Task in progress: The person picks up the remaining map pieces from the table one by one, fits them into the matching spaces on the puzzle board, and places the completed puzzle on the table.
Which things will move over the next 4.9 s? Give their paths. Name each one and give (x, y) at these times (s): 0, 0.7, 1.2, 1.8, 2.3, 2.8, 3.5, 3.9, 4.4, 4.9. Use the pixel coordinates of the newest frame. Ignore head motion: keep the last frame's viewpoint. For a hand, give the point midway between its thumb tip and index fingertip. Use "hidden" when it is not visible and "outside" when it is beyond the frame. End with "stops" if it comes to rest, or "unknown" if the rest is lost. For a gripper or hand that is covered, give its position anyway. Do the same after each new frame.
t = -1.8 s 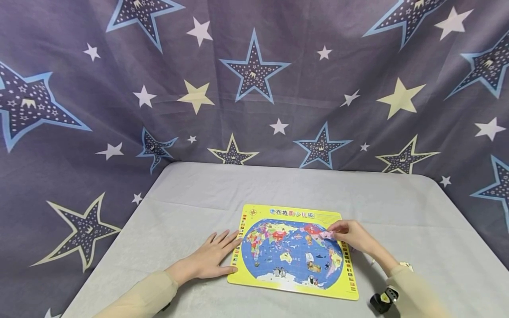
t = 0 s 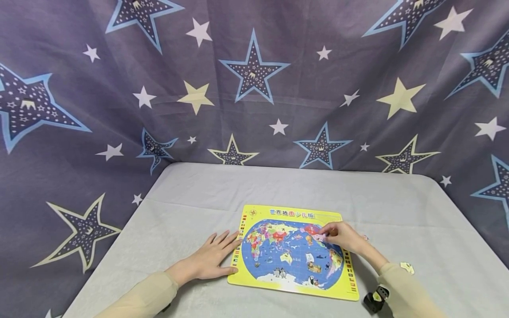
right hand: (315, 236) (314, 238) (314, 237) (313, 237) (312, 236) (314, 235) (327, 232) (334, 230) (344, 227) (350, 228)

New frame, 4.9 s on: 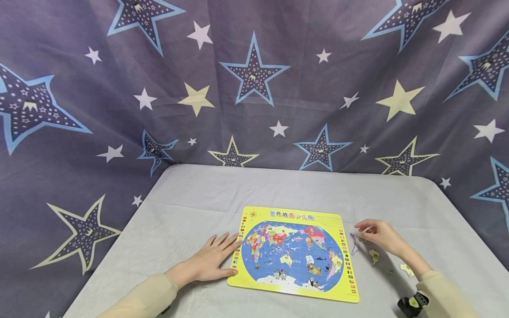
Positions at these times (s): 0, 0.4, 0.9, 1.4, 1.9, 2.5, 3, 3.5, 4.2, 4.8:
right hand: (350, 229) (353, 232) (355, 235) (355, 237) (357, 238) stops

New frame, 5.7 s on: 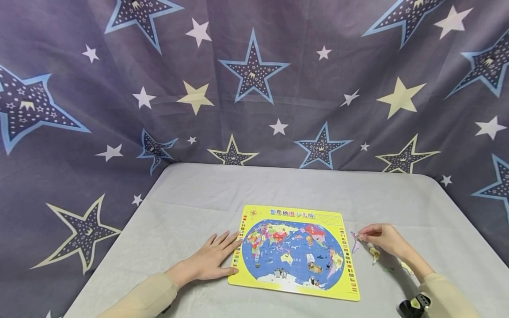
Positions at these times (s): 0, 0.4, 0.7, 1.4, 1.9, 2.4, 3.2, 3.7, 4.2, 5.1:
small pink map piece: (361, 238) (356, 238) (352, 240) (345, 242) (339, 245) (337, 248) (334, 250) stops
right hand: (353, 235) (348, 236) (343, 237) (336, 240) (332, 243) (330, 246) (328, 248) stops

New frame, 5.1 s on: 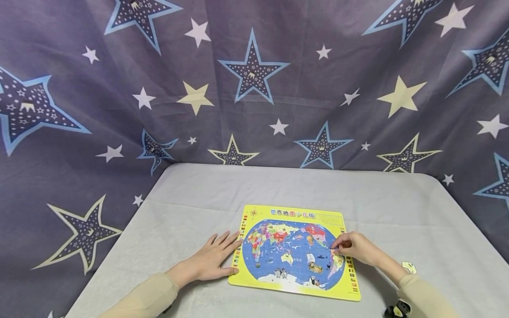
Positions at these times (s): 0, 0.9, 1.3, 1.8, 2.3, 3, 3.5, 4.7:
right hand: (327, 249) (327, 250) (328, 251) (328, 250) (328, 250) (338, 243) (346, 240) (349, 238)

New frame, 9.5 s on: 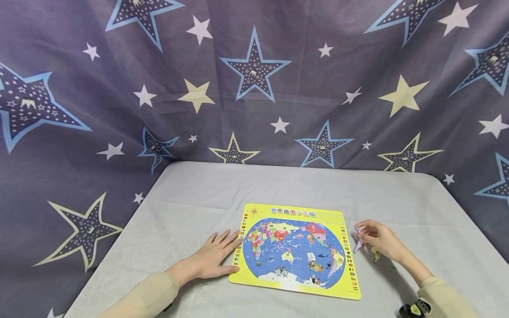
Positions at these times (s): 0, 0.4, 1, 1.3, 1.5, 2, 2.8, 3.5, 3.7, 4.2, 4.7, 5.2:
long curved pink map piece: (360, 241) (357, 243) (351, 247) (349, 249) (348, 251) (345, 254) (341, 260) (337, 263) stops
right hand: (350, 230) (347, 231) (343, 237) (341, 239) (340, 240) (337, 244) (333, 249) (330, 253) (330, 254) stops

